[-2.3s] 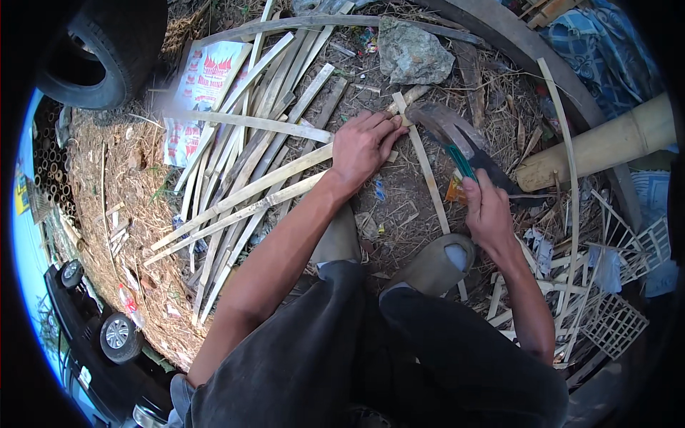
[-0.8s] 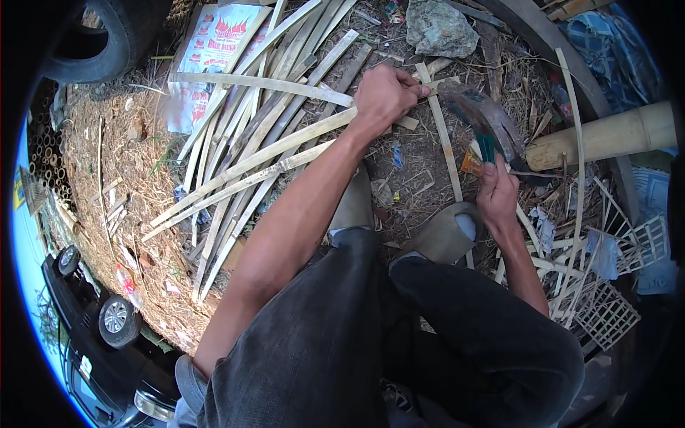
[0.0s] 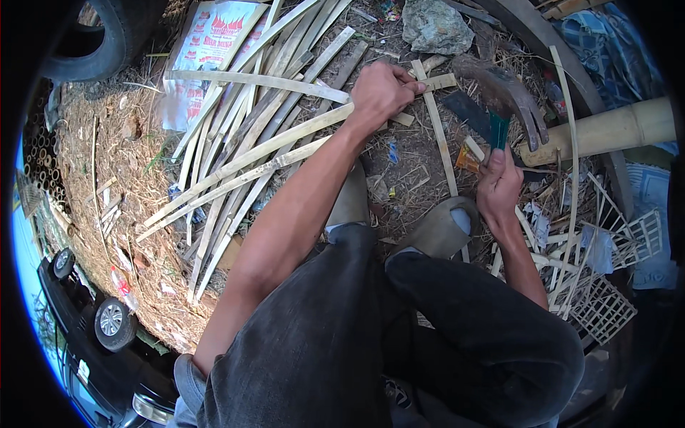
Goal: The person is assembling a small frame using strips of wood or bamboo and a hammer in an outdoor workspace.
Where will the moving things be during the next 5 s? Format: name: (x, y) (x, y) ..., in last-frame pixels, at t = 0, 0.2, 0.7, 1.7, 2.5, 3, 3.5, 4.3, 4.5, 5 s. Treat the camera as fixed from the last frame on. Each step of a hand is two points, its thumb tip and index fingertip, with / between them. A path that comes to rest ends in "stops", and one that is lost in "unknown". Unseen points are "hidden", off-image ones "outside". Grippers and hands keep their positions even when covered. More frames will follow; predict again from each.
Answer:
claw hammer with green handle: (499, 133) (489, 130) (473, 129) (492, 132) (503, 126) (486, 127) (480, 133) (482, 139) (481, 135) (474, 129)
long pale bamboo strip: (291, 136) (295, 134) (297, 132) (290, 137) (296, 133) (291, 136) (297, 133) (312, 129) stops
left hand: (427, 90)/(412, 88) (426, 90)/(412, 88) (425, 90)/(411, 87) (427, 89)/(414, 88) (426, 90)/(409, 87) (432, 91)/(408, 87) (435, 90)/(411, 87) (425, 93)/(427, 84) (415, 89)/(419, 80) (421, 87)/(426, 80)
right hand: (492, 148)/(487, 155) (484, 143)/(482, 146) (474, 145)/(481, 150) (485, 146)/(481, 152) (490, 140)/(486, 149) (484, 147)/(481, 157) (482, 148)/(482, 157) (484, 155)/(474, 172) (483, 152)/(472, 172) (475, 146)/(469, 164)

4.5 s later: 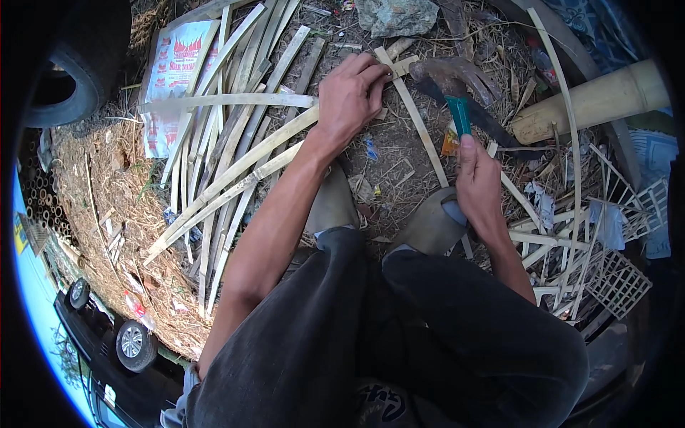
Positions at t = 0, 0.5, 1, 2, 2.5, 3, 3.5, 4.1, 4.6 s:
claw hammer with green handle: (461, 118) (452, 112) (460, 101) (439, 86) (456, 88) (454, 89) (459, 85) (462, 88) (468, 125)
left hand: (383, 78)/(385, 68) (388, 75)/(393, 67) (394, 76)/(394, 66) (390, 73)/(388, 65) (389, 84)/(384, 72) (392, 84)/(388, 72) (393, 83)/(387, 72) (404, 80)/(402, 72) (401, 81)/(404, 73)
right hand: (465, 136)/(458, 158) (455, 131)/(453, 151) (421, 110)/(453, 134) (401, 72)/(419, 82) (415, 76)/(425, 87) (415, 77)/(424, 86) (412, 72)/(425, 84) (436, 65)/(446, 96) (465, 133)/(466, 170)

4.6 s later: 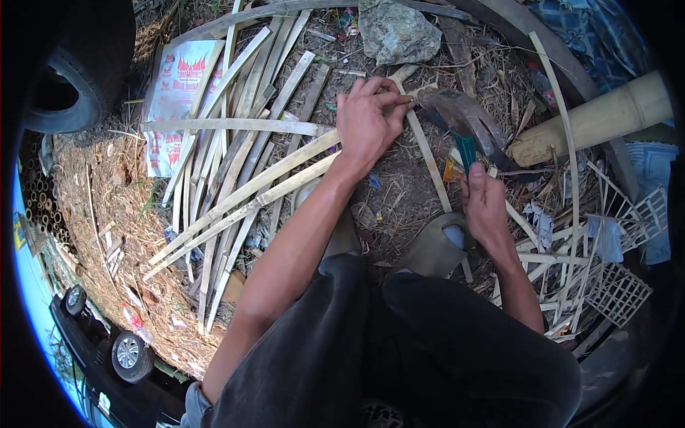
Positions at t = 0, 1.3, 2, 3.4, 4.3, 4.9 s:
left hand: (403, 109)/(405, 100) (404, 108)/(385, 104) stops

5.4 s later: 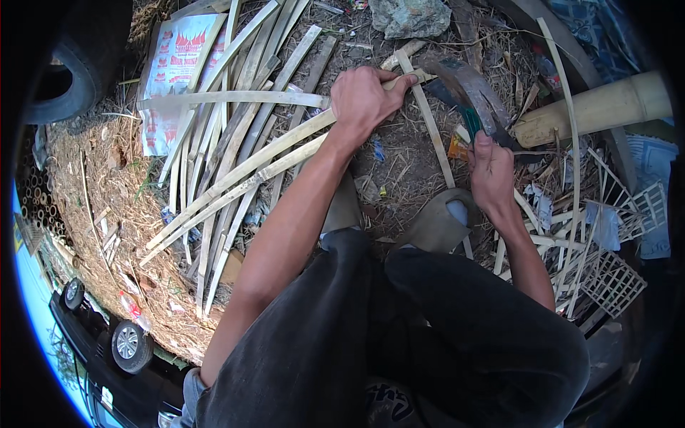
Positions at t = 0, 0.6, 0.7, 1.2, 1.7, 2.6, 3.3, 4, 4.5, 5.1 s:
claw hammer with green handle: (474, 124) (463, 122) (488, 134) (488, 130) (475, 130) (456, 128) (483, 129) (465, 127) (429, 151) (438, 143)
left hand: (414, 81)/(389, 77) (411, 80)/(385, 75) (413, 82)/(388, 77) (412, 80)/(387, 77) (413, 85)/(388, 80) (409, 80)/(362, 52) (405, 83)/(363, 61) (399, 94)/(374, 85) (382, 104)/(377, 87) (382, 105)/(379, 86)
right hand: (478, 134)/(474, 165) (467, 136)/(467, 156) (476, 135)/(469, 155) (477, 131)/(471, 159) (475, 134)/(473, 166) (462, 131)/(468, 167) (476, 132)/(471, 160) (467, 138)/(463, 158) (423, 159)/(445, 163) (427, 152)/(448, 160)

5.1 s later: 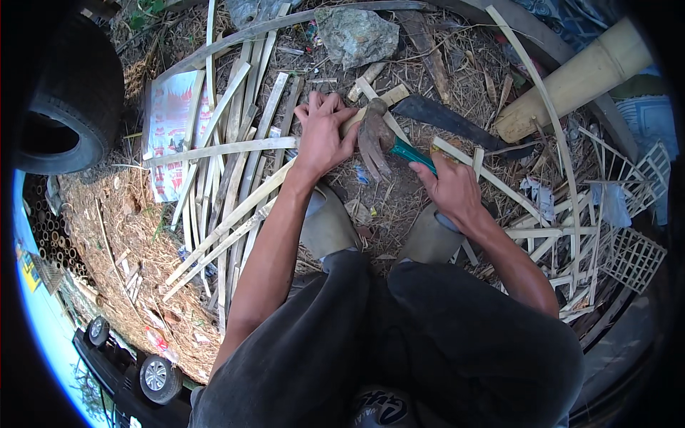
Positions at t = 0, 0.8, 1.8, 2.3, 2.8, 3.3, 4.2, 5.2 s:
claw hammer with green handle: (417, 158) (473, 124) (478, 120) (477, 116) (454, 143) (442, 150) (433, 139) (467, 127)
left hand: (361, 130)/(356, 113) (373, 124)/(360, 109) (371, 121)/(367, 107) (371, 119)/(365, 105) (374, 121)/(368, 103) (375, 126)/(369, 105) (375, 126)/(369, 108) (374, 120)/(367, 104)
right hand: (407, 168)/(433, 172) (461, 122)/(476, 114) (387, 106)/(384, 102) (469, 116)/(486, 109) (455, 148)/(452, 151) (438, 160)/(440, 160) (438, 152)/(442, 141) (457, 130)/(453, 135)

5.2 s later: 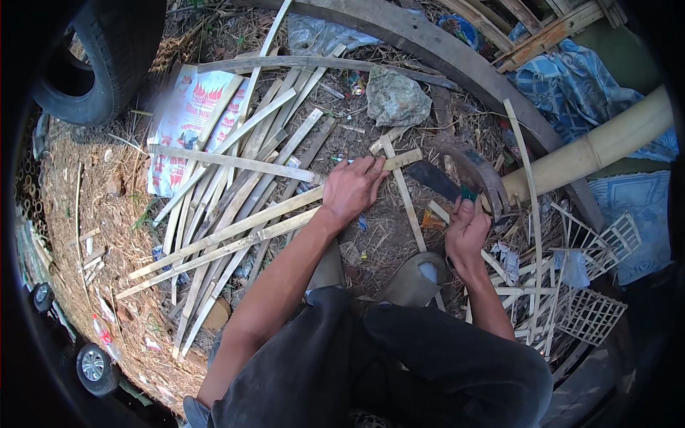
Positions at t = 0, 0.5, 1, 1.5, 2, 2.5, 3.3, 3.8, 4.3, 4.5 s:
claw hammer with green handle: (468, 197) (447, 221) (458, 213) (435, 205) (449, 221) (458, 227) (438, 207) (467, 214) (454, 218) (459, 216)
long pale bamboo strip: (277, 211) (283, 206) (281, 208) (282, 206) (285, 205) (288, 203) (284, 204) (285, 204) (292, 202) (296, 200)
right hand: (458, 198)/(451, 201) (437, 220)/(440, 207) (447, 213)/(451, 209) (434, 214)/(443, 208) (435, 215)/(442, 212) (442, 217)/(447, 214) (436, 204)/(440, 201) (456, 214)/(455, 218) (447, 219)/(449, 224) (454, 218)/(453, 225)

